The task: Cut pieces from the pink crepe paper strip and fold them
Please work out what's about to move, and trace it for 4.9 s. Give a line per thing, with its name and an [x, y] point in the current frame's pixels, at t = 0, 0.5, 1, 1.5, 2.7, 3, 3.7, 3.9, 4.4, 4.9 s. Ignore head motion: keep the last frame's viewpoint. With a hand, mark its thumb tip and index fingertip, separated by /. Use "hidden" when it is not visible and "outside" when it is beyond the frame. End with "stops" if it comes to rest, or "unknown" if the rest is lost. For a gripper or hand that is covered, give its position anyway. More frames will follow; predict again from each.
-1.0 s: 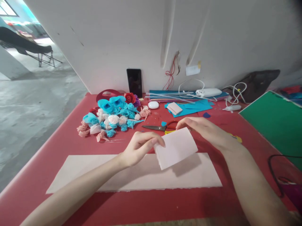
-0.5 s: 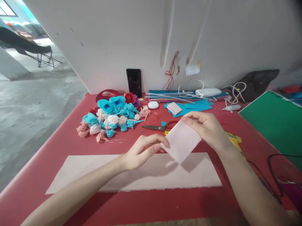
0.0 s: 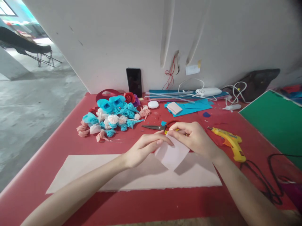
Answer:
folded pink crepe paper piece: [173, 153] [174, 155] [188, 137] [168, 162] [176, 172] [186, 161] [177, 161] [175, 160] [172, 159] [175, 171]
left hand: [163, 139]/[173, 147] [163, 142]/[169, 152] [164, 148]/[163, 165] [170, 148]/[160, 158] [178, 165]/[171, 193] [175, 154]/[171, 179] [168, 145]/[159, 154] [166, 141]/[157, 152] [165, 142]/[155, 152] [167, 146]/[157, 157]
right hand: [168, 133]/[170, 139] [172, 131]/[173, 137] [190, 115]/[192, 121] [162, 141]/[166, 147] [171, 160]/[173, 163] [177, 150]/[178, 152] [167, 146]/[170, 155] [175, 149]/[180, 158] [192, 135]/[194, 146] [177, 155]/[182, 168]

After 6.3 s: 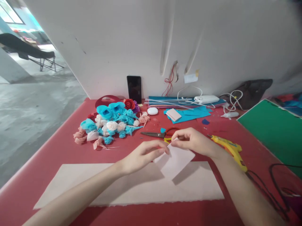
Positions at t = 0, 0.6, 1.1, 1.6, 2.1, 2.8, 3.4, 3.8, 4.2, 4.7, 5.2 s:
folded pink crepe paper piece: [174, 161] [186, 150] [172, 129] stops
long pink crepe paper strip: [131, 183] [131, 183] [131, 183] [131, 183] [131, 183] [108, 190] [92, 194] stops
scissors with red and yellow handles: [163, 136] [163, 136] [163, 136] [163, 136] [171, 139] [211, 138] hidden hidden hidden hidden hidden
left hand: [165, 149]/[169, 157] [165, 151]/[168, 168] [165, 170]/[152, 183] [163, 178]/[167, 188] [171, 201]/[174, 185] unknown
right hand: [170, 145]/[173, 146] [182, 129]/[184, 133] [177, 126]/[176, 123] [181, 137]/[169, 131] [179, 142]/[172, 132] [189, 133]/[184, 129] [193, 124]/[182, 124] [191, 134]/[185, 134] [195, 128]/[190, 127] [199, 127]/[193, 125] [204, 125]/[199, 123]

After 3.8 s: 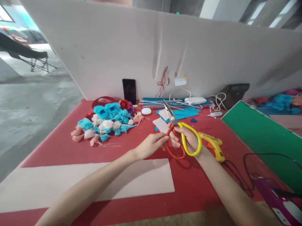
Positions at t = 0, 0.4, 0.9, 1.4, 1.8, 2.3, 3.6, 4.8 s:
scissors with red and yellow handles: [176, 126] [177, 121] [176, 121] [181, 119] [186, 117] [175, 122] [178, 123] [207, 154]
left hand: [169, 137]/[167, 146] [163, 131]/[159, 144] [164, 135]/[160, 148] [156, 135]/[154, 139] [147, 127]/[146, 132] [169, 149]/[171, 151] [170, 147]/[170, 151] [140, 164]/[144, 157]
right hand: [174, 128]/[171, 129] [179, 124]/[175, 123] [181, 123]/[178, 122] [185, 121]/[182, 120] [190, 120]/[187, 117] [181, 123]/[177, 123] [181, 121]/[180, 122] [199, 157]/[194, 142]

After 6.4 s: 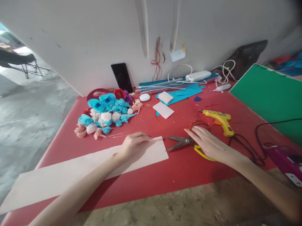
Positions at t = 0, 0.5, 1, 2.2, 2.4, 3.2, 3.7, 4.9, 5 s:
long pink crepe paper strip: [92, 169] [92, 167] [93, 167] [96, 162] stops
scissors with red and yellow handles: [189, 142] [186, 143] [183, 146] [177, 148] [178, 149] [182, 151] [175, 151] stops
left hand: [148, 141]/[151, 141] [146, 140]/[148, 142] [150, 145]/[159, 145] [151, 142]/[159, 141] stops
right hand: [200, 142]/[186, 131] [199, 141]/[182, 133] [194, 142]/[175, 137] [187, 141]/[170, 143] [187, 142]/[172, 143] [191, 144]/[176, 142] [182, 144]/[167, 141] [185, 149]/[172, 142] [183, 149]/[171, 141]

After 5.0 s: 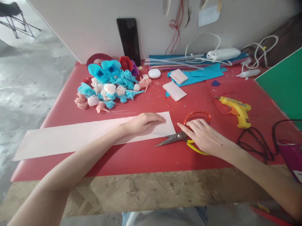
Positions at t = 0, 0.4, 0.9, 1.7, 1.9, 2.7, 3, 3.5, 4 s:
long pink crepe paper strip: [98, 134] [98, 134] [98, 134] [98, 134] [98, 134] [98, 134] [98, 134] [105, 136] [123, 138]
scissors with red and yellow handles: [182, 136] [175, 135] [173, 137] [173, 136] [171, 137] [168, 138] [167, 140] [179, 140] [199, 138]
left hand: [160, 122]/[166, 123] [160, 121]/[167, 120] [158, 121]/[166, 120] [158, 121]/[166, 120] [159, 121]/[166, 121] [154, 121]/[166, 120] [155, 122]/[165, 120] [147, 117]/[161, 122] [155, 132]/[165, 133]
right hand: [190, 134]/[178, 124] [182, 132]/[168, 122] [184, 132]/[169, 124] [186, 133]/[175, 130] [184, 134]/[172, 130] [178, 134]/[166, 133] [178, 135]/[162, 134] [188, 135]/[173, 133] [212, 133]/[193, 127]

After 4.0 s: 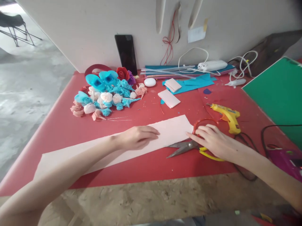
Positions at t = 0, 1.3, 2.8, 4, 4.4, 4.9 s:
scissors with red and yellow handles: [193, 144] [186, 141] [180, 142] [173, 145] [163, 147] [163, 149]
right hand: [206, 139]/[188, 133] [199, 139]/[181, 135] [192, 139]/[178, 133] [184, 141]/[168, 132] [175, 141]/[157, 135] [173, 142]/[159, 141]

